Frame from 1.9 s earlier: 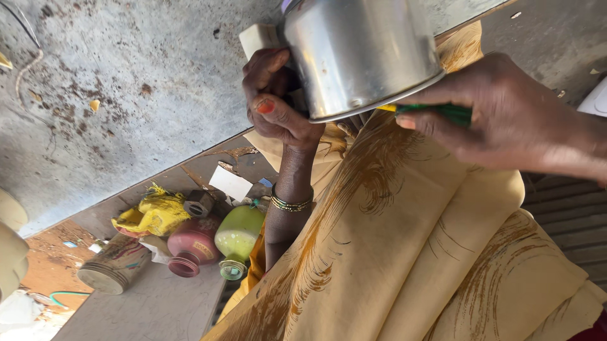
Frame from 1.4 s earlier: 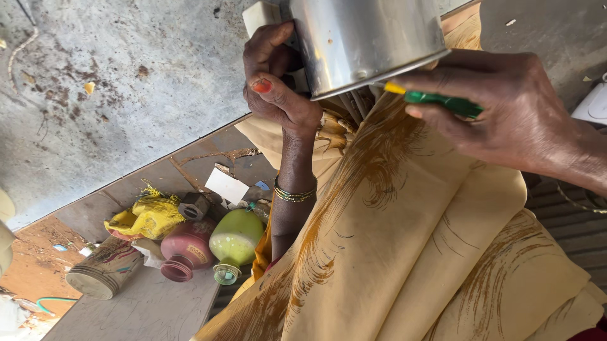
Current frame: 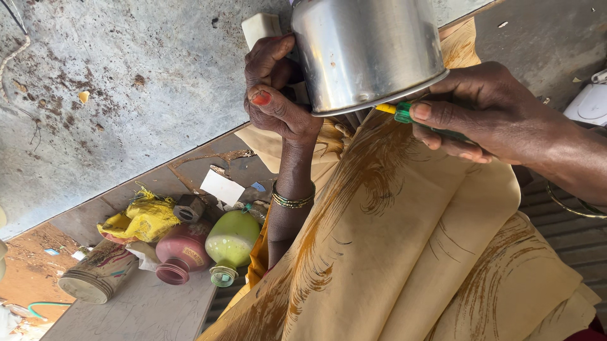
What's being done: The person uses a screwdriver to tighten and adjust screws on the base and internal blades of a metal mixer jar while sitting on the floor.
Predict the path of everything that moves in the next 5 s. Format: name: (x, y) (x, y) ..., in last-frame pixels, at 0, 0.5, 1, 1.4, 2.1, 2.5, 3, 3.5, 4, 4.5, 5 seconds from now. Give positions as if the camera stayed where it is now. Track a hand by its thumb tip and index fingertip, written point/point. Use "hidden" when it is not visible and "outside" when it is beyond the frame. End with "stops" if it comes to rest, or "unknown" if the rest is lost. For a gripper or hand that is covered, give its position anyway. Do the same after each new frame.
steel mixer jar with cream handle: (366, 47) (369, 48) (362, 49) (367, 45) (367, 47) (367, 45) (370, 49) (377, 52) (377, 55) (370, 45) (372, 44)
green and yellow screwdriver: (395, 110) (396, 107) (396, 96) (388, 104) (389, 100) (392, 92) (397, 118) (398, 113) (398, 112) (381, 97) (416, 87)
left hand: (259, 95)/(284, 39) (262, 89)/(285, 36) (255, 86)/(277, 30) (256, 87)/(277, 31) (260, 80)/(283, 30) (259, 88)/(278, 29) (264, 93)/(285, 31) (272, 94)/(287, 34) (278, 91)/(289, 32) (270, 80)/(284, 31) (267, 85)/(280, 26)
right hand: (423, 109)/(405, 114) (411, 123)/(401, 109) (416, 115)/(384, 105) (401, 112)/(392, 116) (399, 114)/(388, 75) (407, 119)/(400, 83) (426, 111)/(389, 115) (433, 108)/(403, 114) (412, 114)/(411, 127) (427, 114)/(385, 86) (439, 110)/(426, 81)

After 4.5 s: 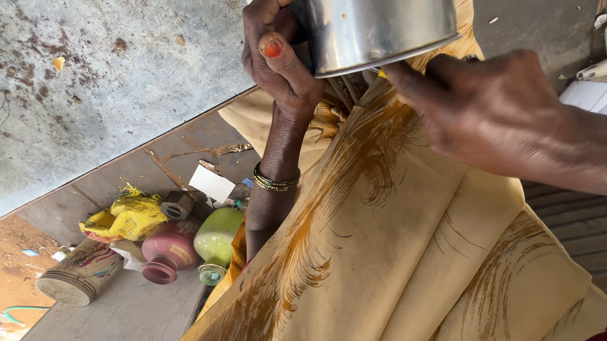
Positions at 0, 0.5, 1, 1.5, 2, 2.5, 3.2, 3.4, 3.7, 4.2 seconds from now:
green and yellow screwdriver: (387, 75) (425, 62) (406, 87) (407, 87) (409, 81) (416, 82) stops
left hand: (273, 50)/(287, 2) (270, 53)/outside (269, 59)/(281, 7) (272, 61)/(284, 9) (276, 62)/(289, 9) (276, 65)/(291, 10) (275, 65)/(291, 9) (277, 65)/(292, 10) (278, 65)/(294, 10) (286, 59)/(297, 8)
right hand: (433, 93)/(391, 63) (447, 87)/(437, 54) (429, 89)/(411, 84) (427, 105)/(425, 80) (437, 82)/(420, 80) (443, 73)/(425, 77) (444, 76)/(427, 84) (443, 74)/(429, 85) (441, 76)/(427, 79) (436, 81)/(427, 84)

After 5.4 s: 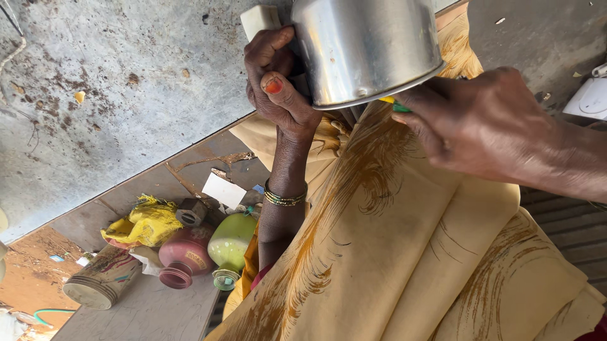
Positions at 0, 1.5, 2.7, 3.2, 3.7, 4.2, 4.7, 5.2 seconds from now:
right hand: (435, 121)/(411, 94) (421, 121)/(405, 102) (419, 112)/(407, 113) (419, 116)/(395, 99) (420, 115)/(406, 108) (427, 107)/(409, 112) (428, 105)/(413, 113) (400, 116)/(393, 114)

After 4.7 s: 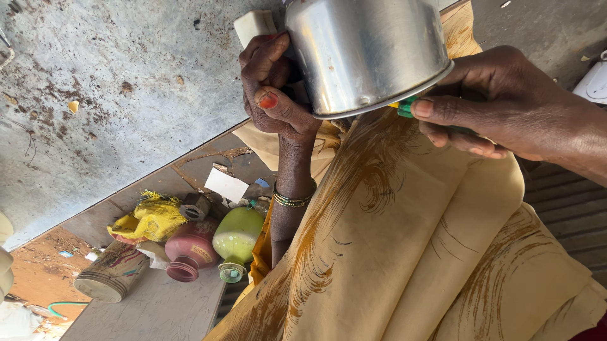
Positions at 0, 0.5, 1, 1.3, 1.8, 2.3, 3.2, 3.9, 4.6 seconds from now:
steel mixer jar with cream handle: (365, 49) (364, 48) (359, 43) (357, 39) (366, 47) (363, 49) (359, 33) (361, 36) (364, 38)
green and yellow screwdriver: (399, 106) (394, 107) (408, 89) (392, 97) (396, 105) (398, 104) (392, 81) (394, 96) (393, 95)
left hand: (265, 99)/(277, 40) (273, 94)/(278, 39) (267, 85)/(274, 33) (266, 86)/(271, 31) (270, 91)/(278, 33) (264, 89)/(275, 35) (254, 68)/(266, 19) (257, 71)/(264, 18) (257, 71)/(270, 22)
right hand: (429, 105)/(413, 113) (399, 120)/(393, 117) (427, 110)/(388, 97) (405, 117)/(392, 106) (404, 116)/(421, 131) (424, 117)/(407, 84) (412, 101)/(403, 88) (418, 108)/(408, 86) (420, 100)/(406, 88)

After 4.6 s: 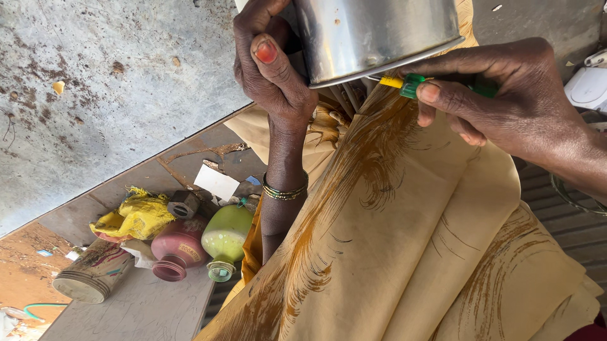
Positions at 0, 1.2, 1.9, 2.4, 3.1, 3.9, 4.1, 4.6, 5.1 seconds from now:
steel mixer jar with cream handle: (376, 21) (391, 25) (384, 24) (364, 29) (371, 32) (376, 29) (374, 26) (347, 9) (310, 8)
green and yellow screwdriver: (401, 84) (411, 92) (442, 67) (409, 93) (410, 88) (408, 88) (409, 85) (378, 74) (439, 108)
left hand: (262, 51)/(276, 1) (285, 43)/(293, 6) (275, 62)/(282, 8) (266, 70)/(268, 14) (270, 73)/(275, 19) (275, 65)/(276, 12) (276, 65)/(274, 10) (242, 50)/outside outside
right hand: (429, 90)/(414, 78) (435, 105)/(415, 78) (453, 92)/(453, 55) (441, 92)/(411, 97) (438, 80)/(415, 94) (429, 93)/(416, 98) (430, 103)/(419, 92) (410, 90)/(389, 68) (463, 133)/(445, 97)

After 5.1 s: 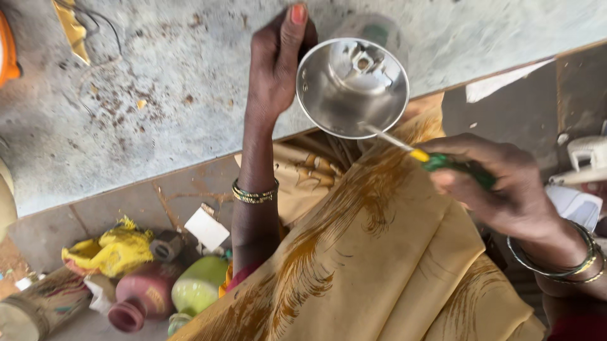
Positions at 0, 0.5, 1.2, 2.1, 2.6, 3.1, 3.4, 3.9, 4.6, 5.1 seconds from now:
steel mixer jar with cream handle: (353, 83) (333, 72) (349, 62) (361, 71) (361, 63) (362, 66) (369, 64) (365, 77) (364, 84) (367, 86)
green and yellow screwdriver: (425, 158) (334, 97) (378, 80) (382, 57) (373, 52) (374, 56) (380, 54) (396, 54) (432, 51) (411, 65)
left hand: (291, 12)/(308, 49) outside/(303, 25) outside/(327, 6) outside/(346, 8) outside outside outside outside/(339, 19) outside/(334, 21) outside/(345, 25)
right hand: (440, 177)/(429, 151) (365, 107)/(345, 93) (392, 100)/(387, 72) (401, 73)/(375, 44) (396, 75)/(375, 52) (389, 73)/(372, 46) (388, 68)/(379, 34) (407, 71)/(416, 39) (451, 74)/(439, 43) (422, 91)/(406, 52)

